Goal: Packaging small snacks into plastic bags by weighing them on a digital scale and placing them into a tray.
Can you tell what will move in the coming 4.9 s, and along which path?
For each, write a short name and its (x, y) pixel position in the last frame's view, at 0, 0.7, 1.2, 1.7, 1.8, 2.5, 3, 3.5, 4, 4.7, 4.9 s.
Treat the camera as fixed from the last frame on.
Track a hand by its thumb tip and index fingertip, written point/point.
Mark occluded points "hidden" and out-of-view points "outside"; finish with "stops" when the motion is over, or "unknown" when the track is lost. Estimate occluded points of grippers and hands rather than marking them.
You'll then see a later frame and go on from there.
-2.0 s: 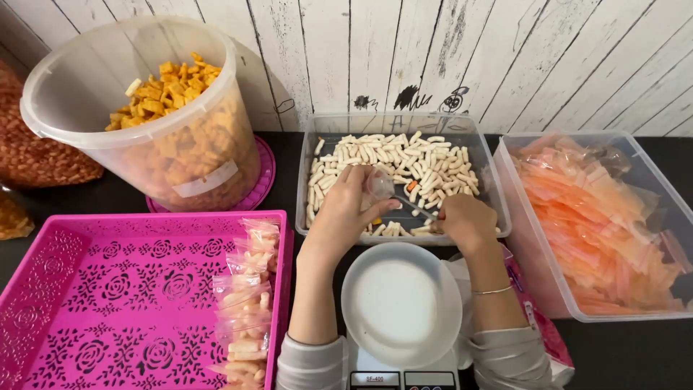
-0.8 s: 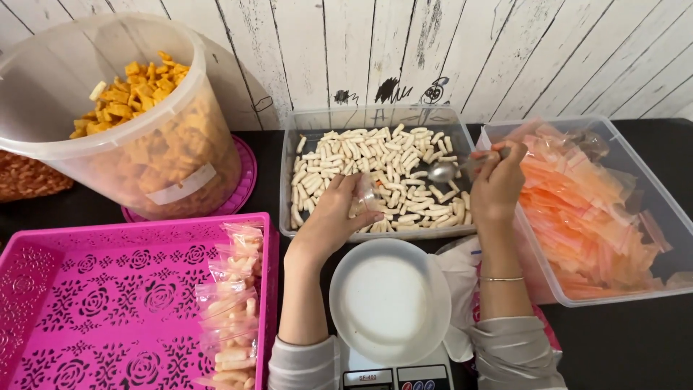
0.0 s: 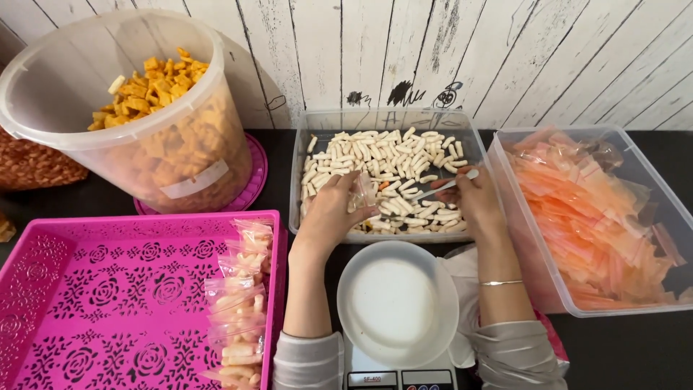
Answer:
metal spoon: (439, 188) (419, 179) (419, 172) (429, 181) (424, 186) (444, 178) (450, 167) (428, 175) (428, 167) (431, 178) (413, 189)
small clear zip bag for white snack sticks: (363, 194) (377, 200) (378, 193) (369, 183) (370, 184) (368, 186) (373, 189) (377, 194) (373, 190) (365, 182) (362, 181)
left hand: (378, 213)/(358, 173) (384, 227)/(369, 180) (392, 205)/(374, 174) (398, 202)/(364, 164) (396, 199)/(368, 163) (390, 198)/(370, 173) (394, 208)/(374, 176) (393, 214)/(374, 179) (392, 209)/(373, 177) (388, 184)/(370, 161) (379, 179)/(366, 163)
right hand: (461, 175)/(460, 169) (451, 162)/(453, 156) (449, 167)/(443, 159) (462, 166)/(459, 163) (446, 172)/(444, 168) (482, 163)/(486, 157) (498, 153)/(502, 147) (464, 159)/(465, 151) (466, 162)/(466, 154) (462, 164)/(463, 157) (444, 172)/(443, 167)

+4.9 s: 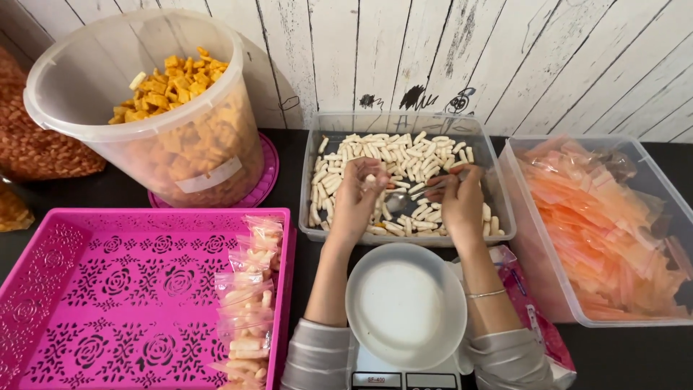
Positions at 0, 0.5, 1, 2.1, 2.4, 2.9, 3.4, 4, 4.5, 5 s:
metal spoon: (422, 192) (419, 196) (465, 169) (425, 176) (464, 166) (463, 175) (436, 186) (433, 195) (460, 170) (433, 171)
small clear zip bag for white snack sticks: (372, 182) (365, 179) (383, 189) (383, 193) (380, 191) (382, 196) (378, 189) (379, 192) stops
left hand: (390, 180)/(378, 164) (382, 176)/(363, 159) (406, 201)/(384, 177) (407, 205)/(379, 181) (401, 200)/(378, 181) (402, 214)/(377, 182) (396, 194)/(371, 162) (403, 202)/(372, 165) (399, 207)/(371, 165) (397, 201)/(370, 161)
right hand: (454, 176)/(453, 171) (451, 181)/(452, 175) (514, 160)/(521, 154) (462, 174)/(462, 168) (515, 159)/(520, 151) (493, 165)/(497, 164) (473, 176)/(473, 170) (454, 183)/(455, 178) (511, 159)/(515, 155) (473, 163)/(476, 157)

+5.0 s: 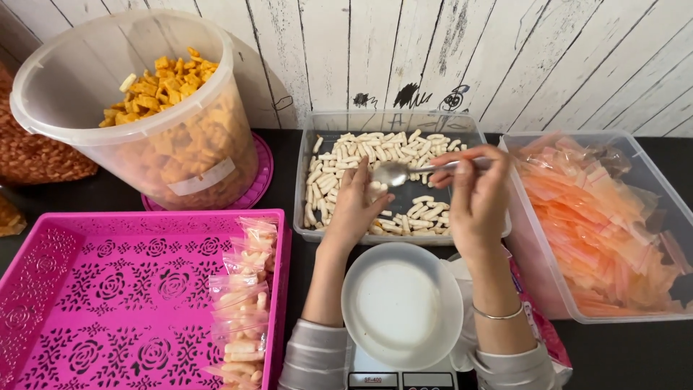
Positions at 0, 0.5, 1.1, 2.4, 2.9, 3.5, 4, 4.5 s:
metal spoon: (427, 169) (435, 169) (435, 181) hidden hidden hidden hidden hidden
small clear zip bag for white snack sticks: (376, 193) (374, 192) (373, 196) (388, 204) (397, 203) (387, 208) (395, 211) (401, 204)
left hand: (392, 199)/(365, 159) (392, 199)/(365, 162) (374, 185)/(355, 156) (391, 194)/(383, 180) (386, 193)/(382, 187) (391, 189)/(387, 184) (396, 202)/(393, 195) (394, 196)/(389, 185)
right hand: (466, 161)/(469, 155) (480, 163)/(484, 157) (473, 166)/(472, 161) (403, 195)/(405, 187) (408, 188)/(412, 183) (399, 200)/(399, 191) (394, 207)/(399, 198) (408, 185)/(410, 180)

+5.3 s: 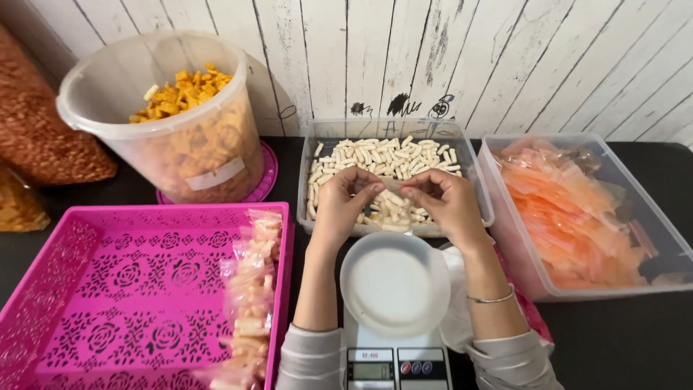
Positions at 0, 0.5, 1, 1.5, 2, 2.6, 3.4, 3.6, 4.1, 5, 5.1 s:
small clear zip bag for white snack sticks: (391, 205) (388, 263) (389, 282) (391, 282) (391, 282) (391, 282) (402, 249) (405, 229) (412, 195) (410, 187) (411, 186)
left hand: (382, 188)/(379, 183) (377, 241)/(374, 234) (374, 261)/(376, 254) (363, 259)/(362, 242) (368, 259)/(368, 248) (377, 259)/(373, 247) (397, 242)/(388, 234) (406, 217)/(394, 214) (414, 180)/(403, 183) (405, 174)/(397, 188) (406, 173)/(397, 186)
right hand: (402, 193)/(404, 185) (400, 248)/(403, 239) (404, 268)/(405, 257) (416, 248)/(419, 235) (429, 246)/(428, 239) (421, 251)/(423, 236) (416, 235)/(431, 209) (410, 228)/(419, 199) (414, 183)/(418, 176) (407, 167)/(407, 175) (406, 169)/(409, 175)

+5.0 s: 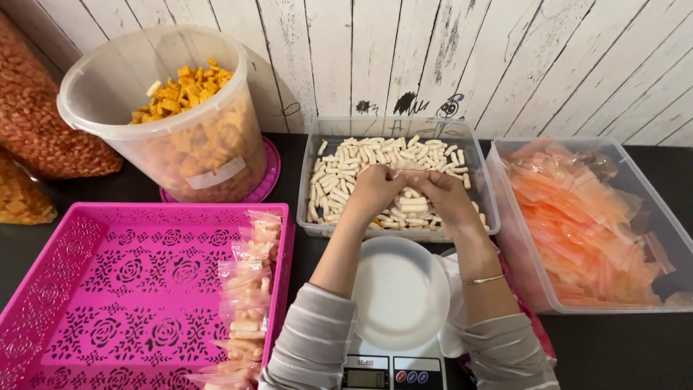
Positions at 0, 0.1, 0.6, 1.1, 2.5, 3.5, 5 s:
small clear zip bag for white snack sticks: (412, 195) (413, 194) (406, 207) (386, 285) (380, 298) (382, 294) (393, 280)
left hand: (408, 180)/(400, 193) (409, 179)/(400, 191) (402, 186)/(397, 186) (378, 259)/(375, 255) (368, 264)/(357, 250) (363, 252)/(365, 243) (379, 259)/(376, 253)
right hand: (409, 174)/(410, 182) (409, 175)/(411, 181) (417, 188)/(421, 190) (401, 257)/(402, 246) (411, 253)/(409, 242) (375, 264)/(381, 256) (424, 273)/(427, 262)

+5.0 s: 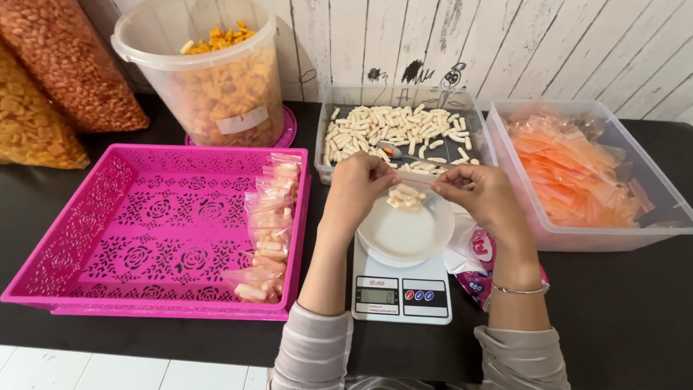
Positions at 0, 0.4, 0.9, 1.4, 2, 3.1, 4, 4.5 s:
small clear zip bag for white snack sticks: (407, 193) (357, 177) (244, 153) (257, 168) (266, 176) (260, 169) stops
left hand: (393, 181)/(391, 177) (344, 161)/(338, 159) (237, 141)/(233, 139) (247, 158)/(245, 156) (260, 170)/(257, 169) (360, 117)/(353, 117) (572, 211)/(572, 206) (552, 217)/(556, 217)
right hand: (433, 194)/(435, 186) (390, 165)/(391, 159) (263, 146)/(268, 140) (266, 158)/(269, 157) (275, 160)/(277, 160) (372, 125)/(377, 119) (595, 220)/(593, 219) (592, 220)/(587, 217)

